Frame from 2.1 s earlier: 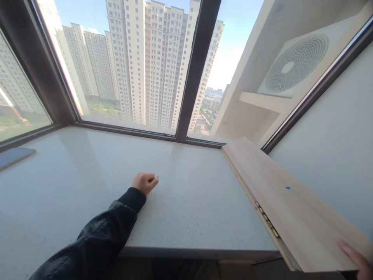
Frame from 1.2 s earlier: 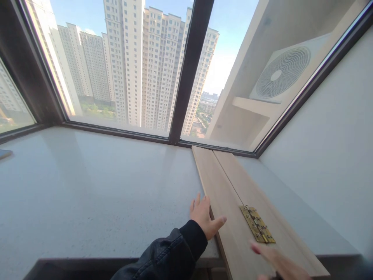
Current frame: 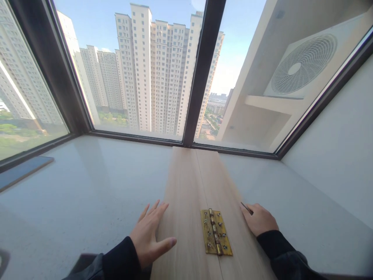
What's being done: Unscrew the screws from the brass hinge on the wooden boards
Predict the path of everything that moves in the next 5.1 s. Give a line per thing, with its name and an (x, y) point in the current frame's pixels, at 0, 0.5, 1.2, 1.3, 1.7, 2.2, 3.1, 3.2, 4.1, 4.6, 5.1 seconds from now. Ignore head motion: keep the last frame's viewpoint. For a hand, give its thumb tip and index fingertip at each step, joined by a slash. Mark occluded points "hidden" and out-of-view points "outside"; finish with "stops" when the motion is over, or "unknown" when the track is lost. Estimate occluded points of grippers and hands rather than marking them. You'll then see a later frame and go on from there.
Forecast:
hinged wooden boards with brass hinge: (206, 202) (194, 195) stops
black-handled screwdriver: (249, 209) (235, 205) (217, 184) (215, 186) (212, 185) (222, 202) (211, 199) stops
small metal screw: (218, 215) (218, 215) (218, 215) (218, 215) (218, 215) (218, 215) (202, 205) stops
left hand: (173, 237)/(167, 204) (157, 219)/(157, 203) (151, 202)/(150, 199) (151, 202)/(149, 200) (163, 193)/(153, 204) (164, 195)/(152, 206) (177, 217)/(162, 221) stops
right hand: (240, 205)/(246, 215) (230, 201)/(235, 212) (211, 184)/(212, 183) (209, 186)/(209, 184) (207, 185)/(207, 180) (223, 192)/(222, 197) (211, 195)/(212, 192) (211, 195)/(216, 192) (215, 192)/(213, 193) (218, 187)/(211, 194) (217, 189)/(209, 191)

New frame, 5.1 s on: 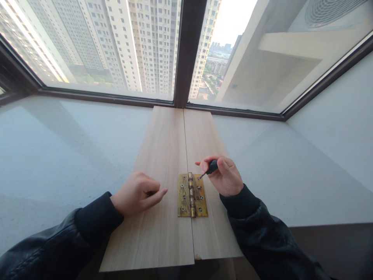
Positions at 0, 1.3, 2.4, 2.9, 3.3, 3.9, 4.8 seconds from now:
black-handled screwdriver: (209, 169) (211, 166) (211, 168) (215, 168) (210, 167) (210, 167) (216, 173)
right hand: (220, 159)/(207, 161) (224, 152)/(212, 161) (220, 155)/(208, 167) (223, 152)/(214, 162) (221, 155)/(207, 162) (219, 155)/(205, 162) (235, 148)/(213, 169)

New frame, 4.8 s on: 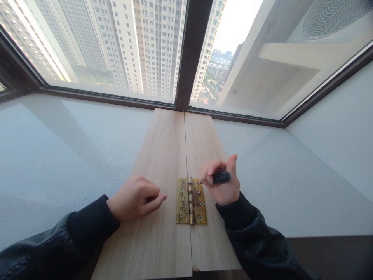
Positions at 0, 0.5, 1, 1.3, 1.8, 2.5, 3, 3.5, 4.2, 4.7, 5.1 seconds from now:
black-handled screwdriver: (216, 178) (211, 171) (216, 171) (209, 173) (211, 172) (214, 170) (222, 173) (212, 176) (211, 173) (211, 174) (224, 169)
right hand: (236, 153)/(213, 174) (224, 159)/(216, 163) (230, 154)/(215, 167) (220, 163)/(208, 166) (224, 162)/(210, 166) (223, 158)/(207, 162) (232, 161)/(227, 172) (222, 169)/(217, 173) (223, 164)/(212, 160) (222, 166)/(211, 159) (235, 153)/(224, 157)

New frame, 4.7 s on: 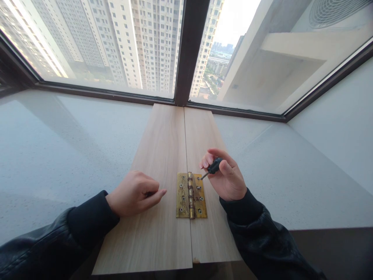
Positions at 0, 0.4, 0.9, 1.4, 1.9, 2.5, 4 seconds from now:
black-handled screwdriver: (212, 169) (225, 164) (210, 179) (210, 166) (227, 171) (217, 179) (223, 186)
small metal screw: (200, 179) (199, 178) (199, 178) (200, 163) (197, 167) stops
right hand: (223, 161)/(212, 153) (236, 148)/(225, 152) (199, 176)/(208, 183) (204, 165)/(200, 162) (234, 159)/(231, 161) (227, 168)/(226, 177) (217, 183)/(227, 191)

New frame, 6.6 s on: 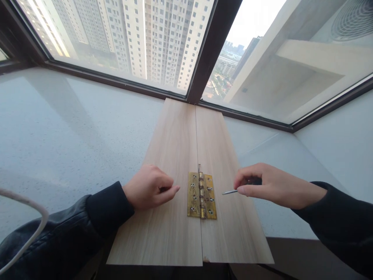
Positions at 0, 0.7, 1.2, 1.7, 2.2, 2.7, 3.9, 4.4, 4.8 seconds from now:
black-handled screwdriver: (241, 187) (228, 186) (227, 189) (230, 191) (230, 187) (233, 190) stops
right hand: (236, 187)/(235, 191) (223, 182)/(230, 193) (222, 189)/(236, 198) (227, 189)/(241, 205) (229, 176)/(229, 188) (228, 186)/(250, 198) (226, 179)/(251, 199) (224, 185)/(243, 194) (229, 190)/(249, 196)

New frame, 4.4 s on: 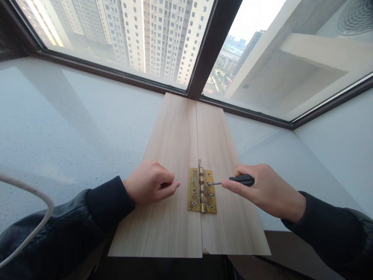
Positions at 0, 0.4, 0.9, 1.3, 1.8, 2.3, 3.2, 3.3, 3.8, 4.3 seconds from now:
right hand: (225, 181)/(244, 189) (229, 185)/(249, 191) (230, 177)/(238, 189) (231, 181)/(229, 182) (238, 191)/(233, 195) (236, 186)/(234, 193) (238, 190)/(229, 181) (238, 186)/(230, 174) (236, 185)/(232, 183) (230, 185)/(230, 169)

